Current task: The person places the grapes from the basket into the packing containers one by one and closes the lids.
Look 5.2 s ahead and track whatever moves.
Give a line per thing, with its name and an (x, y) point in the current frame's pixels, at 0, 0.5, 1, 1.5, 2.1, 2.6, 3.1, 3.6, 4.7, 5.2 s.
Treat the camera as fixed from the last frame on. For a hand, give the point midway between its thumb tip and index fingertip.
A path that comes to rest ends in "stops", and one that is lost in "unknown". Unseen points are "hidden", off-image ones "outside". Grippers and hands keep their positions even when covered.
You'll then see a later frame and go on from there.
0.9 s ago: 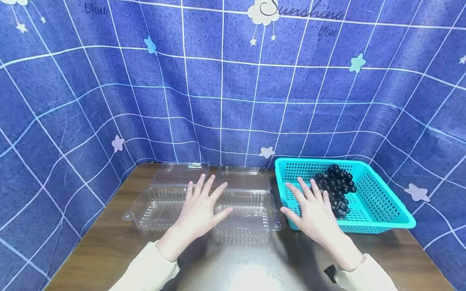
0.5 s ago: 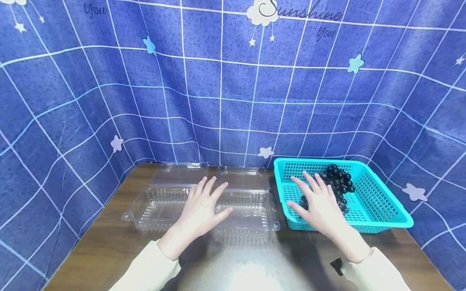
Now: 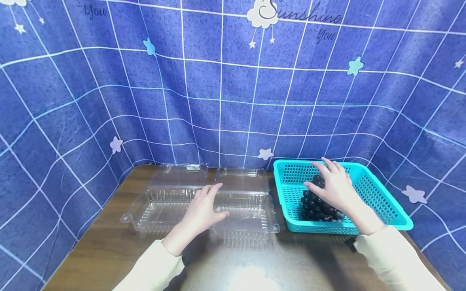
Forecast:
bunch of black grapes: (320, 192) (320, 192) (320, 192) (320, 192) (320, 192) (320, 192) (324, 190) (323, 187) stops
left hand: (221, 198) (212, 200) (207, 202) (205, 209) (206, 214) stops
right hand: (303, 173) (316, 168) (320, 174) (319, 180) (321, 187) (315, 195) (308, 201) (307, 205) (308, 203) (309, 197)

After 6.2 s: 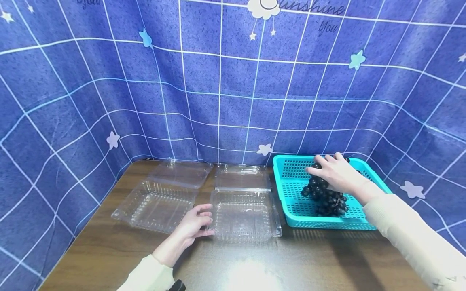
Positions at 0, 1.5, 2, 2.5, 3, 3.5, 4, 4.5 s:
bunch of black grapes: (323, 179) (318, 167) (314, 160) (313, 158) (309, 159) (303, 166) (296, 177) (288, 187)
right hand: (310, 178) (306, 160) (306, 151) (307, 149) (306, 150) (301, 156) (295, 167) (288, 177)

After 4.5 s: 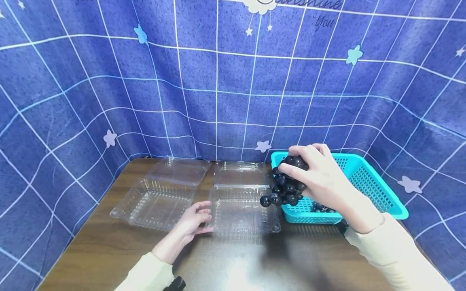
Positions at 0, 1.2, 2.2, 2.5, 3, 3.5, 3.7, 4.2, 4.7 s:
bunch of black grapes: (285, 183) (267, 203) (259, 210) (259, 213) (252, 218) (249, 213) (249, 211) (248, 208) (243, 208)
right hand: (286, 173) (263, 197) (250, 203) (250, 205) (242, 208) (240, 203) (240, 200) (238, 198) (233, 198)

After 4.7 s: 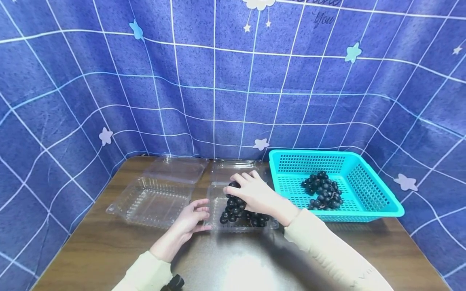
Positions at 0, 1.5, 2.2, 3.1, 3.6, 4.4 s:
right hand: (231, 196) (218, 202) (216, 207) (216, 210) (215, 213) (220, 214)

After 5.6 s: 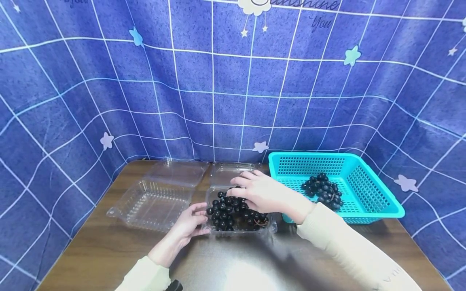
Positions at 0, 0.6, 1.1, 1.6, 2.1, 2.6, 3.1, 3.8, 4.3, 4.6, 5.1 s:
right hand: (232, 196) (245, 185) (254, 185) (261, 189) (265, 198) (267, 211) (269, 224) (273, 230) (270, 229) stops

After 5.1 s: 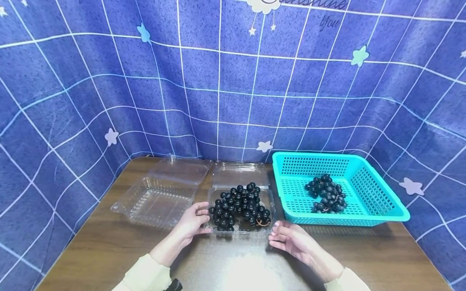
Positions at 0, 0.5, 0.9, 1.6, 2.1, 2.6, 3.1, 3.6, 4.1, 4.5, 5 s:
left hand: (204, 212) (201, 210) (200, 204) (205, 185) (209, 175) (209, 167) (206, 163) (207, 165) (208, 166) stops

